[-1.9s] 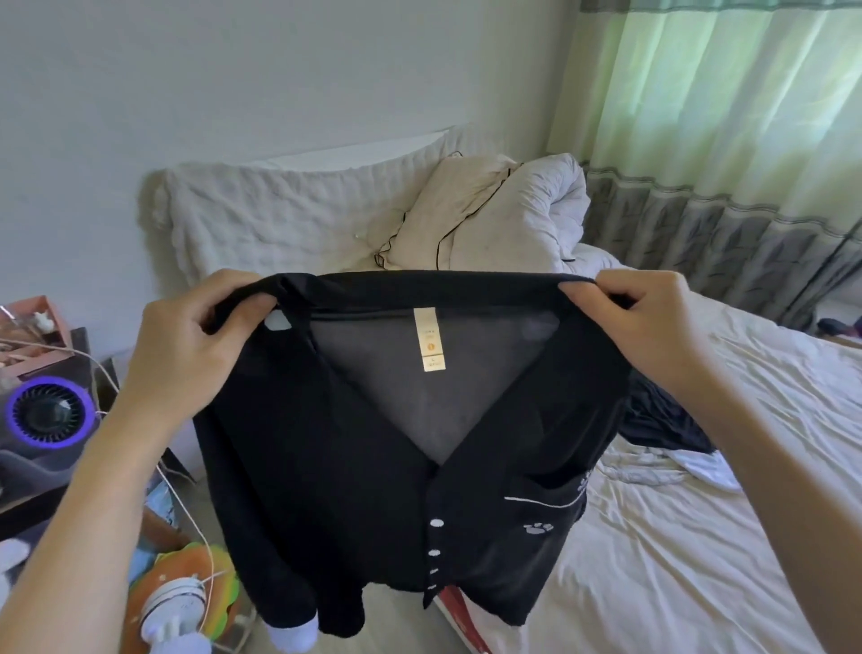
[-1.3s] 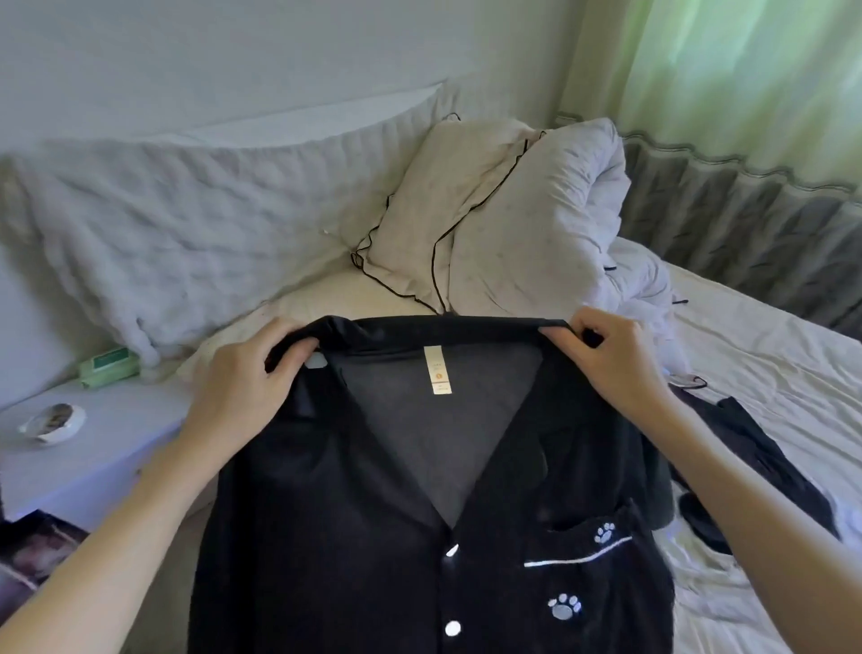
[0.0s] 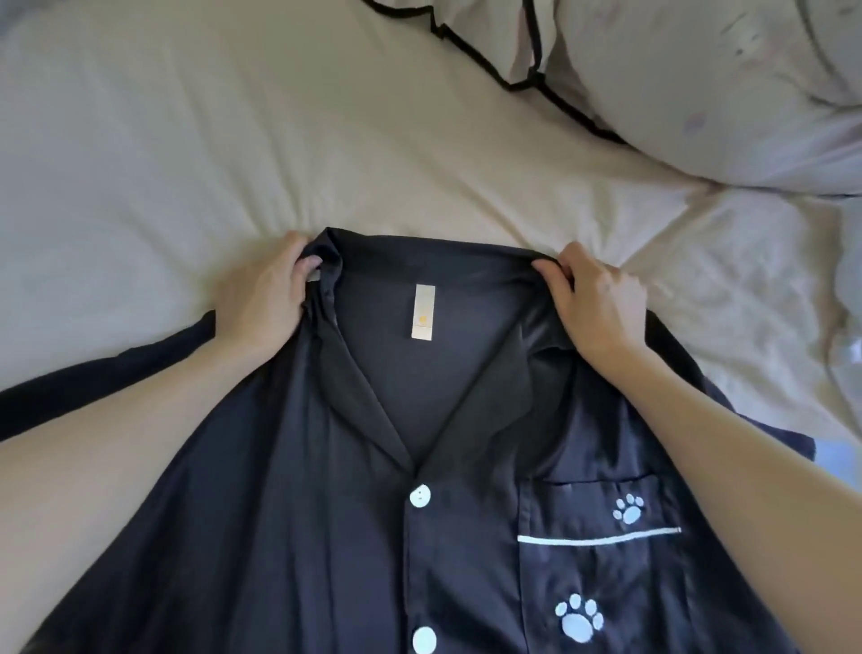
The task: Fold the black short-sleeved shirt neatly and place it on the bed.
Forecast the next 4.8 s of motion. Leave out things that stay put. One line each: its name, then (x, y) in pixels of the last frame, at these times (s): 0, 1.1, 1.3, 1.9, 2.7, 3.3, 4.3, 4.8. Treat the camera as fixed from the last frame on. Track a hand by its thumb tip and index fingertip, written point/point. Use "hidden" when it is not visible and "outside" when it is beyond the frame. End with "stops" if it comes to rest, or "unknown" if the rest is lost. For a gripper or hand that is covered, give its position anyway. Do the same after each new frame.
black short-sleeved shirt with paw prints: (418, 519) (416, 565) (431, 579) (434, 631) outside outside outside outside
left hand: (309, 247)/(301, 247) (560, 527)/(561, 463) (575, 533)/(561, 462) outside outside outside outside outside
right hand: (541, 256)/(568, 274) (791, 491)/(803, 502) outside outside outside outside outside outside/(169, 552)

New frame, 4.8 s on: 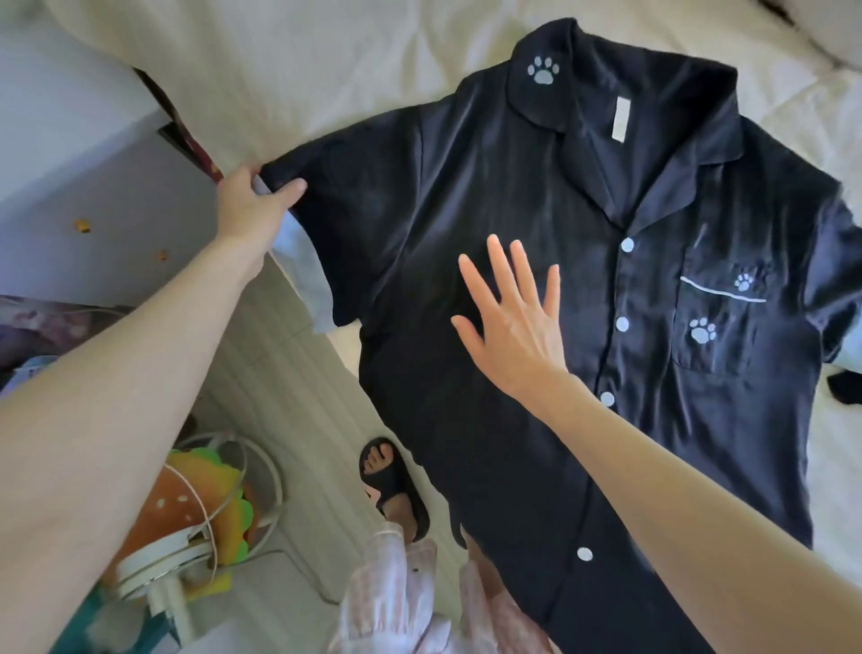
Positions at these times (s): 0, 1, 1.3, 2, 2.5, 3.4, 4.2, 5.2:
black short-sleeved shirt with paw prints: (599, 357) (616, 347) (596, 339) (570, 322) (591, 325) (600, 354) (656, 351) (662, 334)
left hand: (301, 179)/(272, 179) (404, 284)/(397, 269) (400, 285)/(389, 270) (383, 298)/(370, 287) (405, 307)/(389, 267) (665, 348)/(686, 282) (661, 270)/(678, 261) (829, 175)/(807, 146)
right hand: (459, 314)/(468, 257) (540, 196)/(556, 184) (461, 127)/(477, 167) (451, 81)/(451, 90) (525, 237)/(530, 198) (849, 349)/(832, 367) (786, 364)/(774, 344) (813, 337)/(790, 349)

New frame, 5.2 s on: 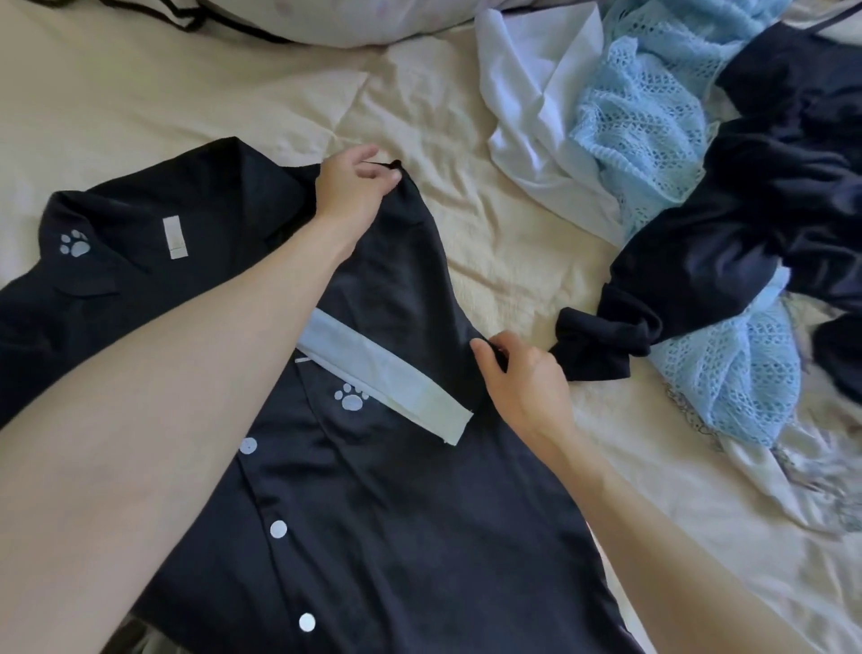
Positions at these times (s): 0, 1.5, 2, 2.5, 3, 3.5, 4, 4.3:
black short-sleeved shirt with paw prints: (296, 432) (287, 494) (277, 504) (270, 524) (287, 562) (286, 566) (252, 649) outside
left hand: (398, 169)/(377, 147) (92, 577)/(29, 561) (143, 605)/(145, 616) outside outside outside outside outside
right hand: (479, 336)/(488, 349) (296, 619)/(282, 562) (294, 612)/(281, 556) outside/(292, 592) outside outside outside outside

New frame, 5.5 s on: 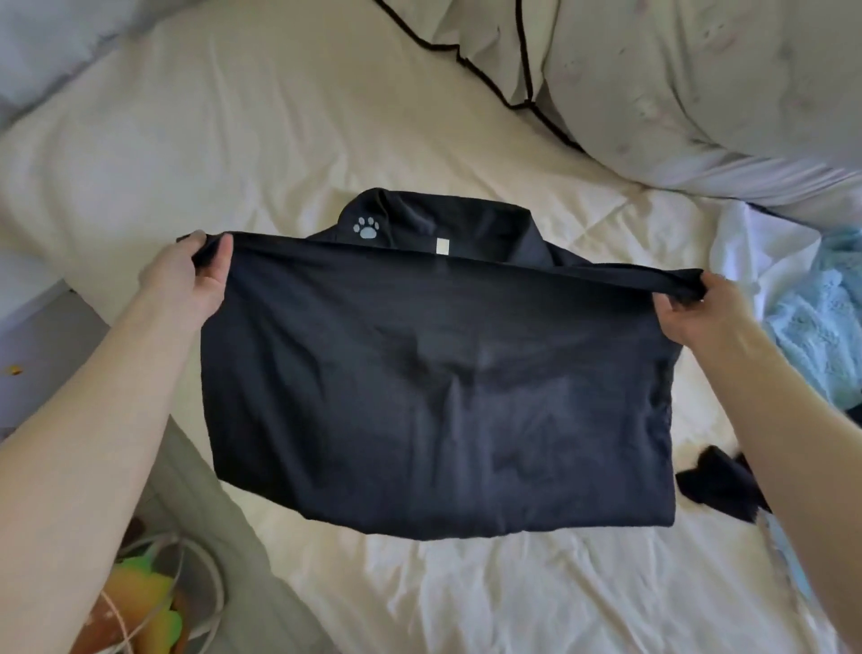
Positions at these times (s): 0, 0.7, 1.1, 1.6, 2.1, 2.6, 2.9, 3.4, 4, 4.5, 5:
black short-sleeved shirt with paw prints: (444, 378) (438, 339) (437, 339) (441, 338) (442, 339) (454, 353) (544, 377) (552, 351) (550, 351) (536, 514) (554, 495)
left hand: (207, 229)/(202, 230) (276, 263)/(257, 231) (397, 307)/(394, 268) (236, 425)/(217, 393) (228, 456)/(238, 463) (208, 436)/(203, 435) (596, 402)/(589, 398) (485, 510)/(502, 471) (411, 505)/(463, 476) (407, 646)/(453, 631) (428, 435)/(440, 439)
right hand: (692, 269)/(682, 270) (607, 275)/(620, 256) (499, 301)/(511, 263) (521, 437)/(531, 393) (403, 486)/(406, 440) (415, 454)/(414, 422) (651, 415)/(607, 409) (649, 456)/(648, 457) (652, 487)/(652, 479) outside (693, 494)/(705, 502)

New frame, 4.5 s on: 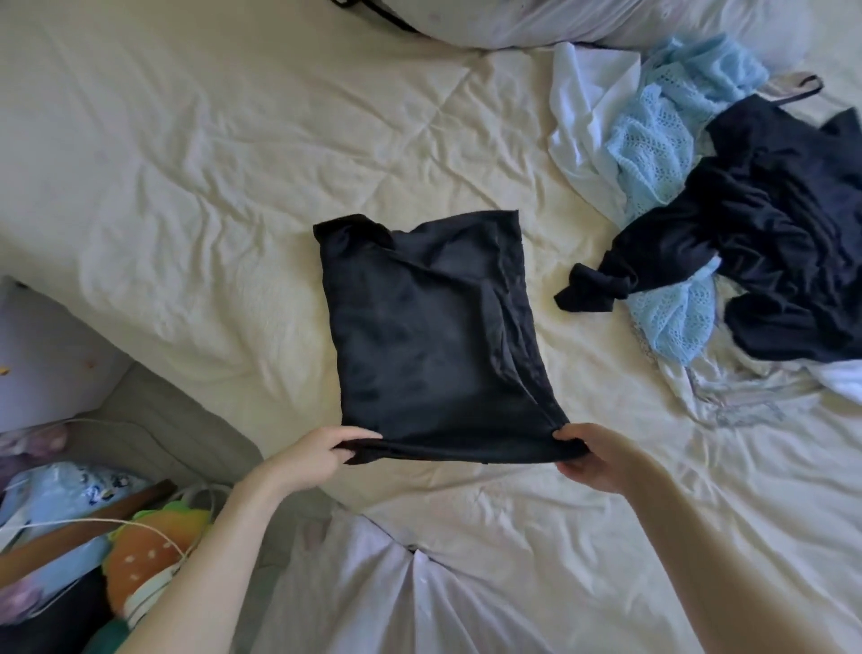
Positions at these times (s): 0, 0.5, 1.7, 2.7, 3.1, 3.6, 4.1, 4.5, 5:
black short-sleeved shirt with paw prints: (434, 344) (428, 316) (465, 277) (475, 297) (454, 308) (451, 309) (436, 385) (516, 559) outside
left hand: (347, 447)/(382, 434) (318, 296)/(323, 293) (449, 262)/(438, 256) (421, 269)/(422, 268) (422, 268)/(406, 277) (404, 280)/(403, 280) (371, 360)/(373, 354) (428, 534)/(430, 536) outside
right hand: (551, 441)/(556, 440) (537, 289)/(544, 291) (531, 300)/(522, 286) (533, 343)/(538, 331) (505, 327)/(510, 328) (500, 325)/(500, 330) (504, 389)/(502, 387) (624, 590)/(617, 579) outside

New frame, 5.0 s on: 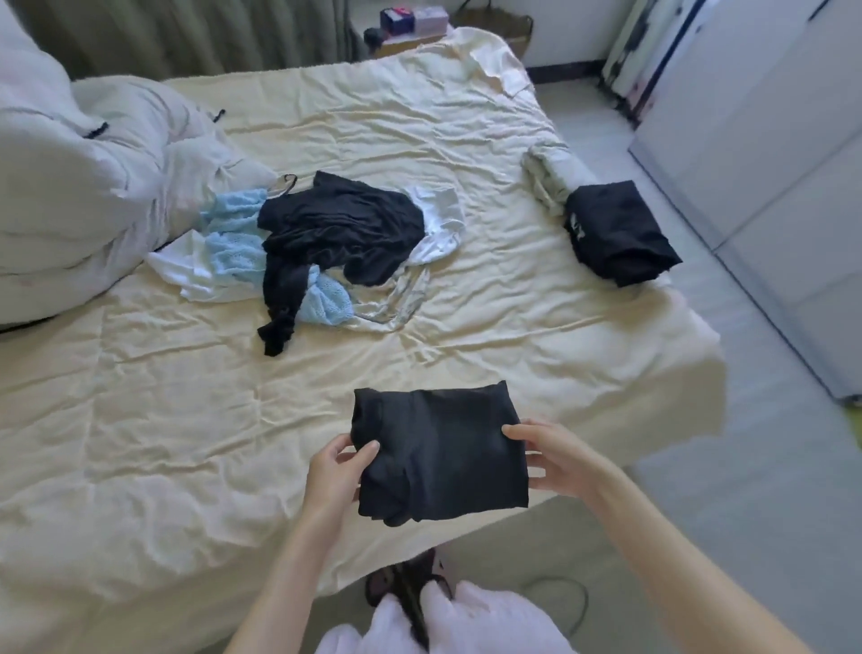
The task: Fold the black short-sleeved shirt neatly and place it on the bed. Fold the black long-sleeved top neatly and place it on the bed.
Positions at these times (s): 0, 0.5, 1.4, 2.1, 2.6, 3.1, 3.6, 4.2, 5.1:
black short-sleeved shirt with paw prints: (439, 453) (559, 404) (617, 128) (572, 165) stops
black long-sleeved top: (337, 236) (337, 236) (337, 236) (337, 236) (337, 236) (337, 236) (337, 236) (341, 232) (440, 259)
left hand: (374, 442)/(375, 436) (513, 369)/(516, 363) (607, 86)/(604, 85) (577, 168)/(574, 161) (565, 208)/(554, 190) (486, 320)/(466, 304) (396, 343)/(377, 318) (397, 350)/(376, 326) (410, 214)/(427, 198)
right hand: (500, 435)/(495, 436) (623, 410)/(614, 412) (646, 145)/(643, 145) (595, 174)/(589, 176) (608, 198)/(603, 181) (525, 274)/(510, 253) (425, 281)/(416, 266) (392, 247)/(393, 248) (469, 192)/(482, 213)

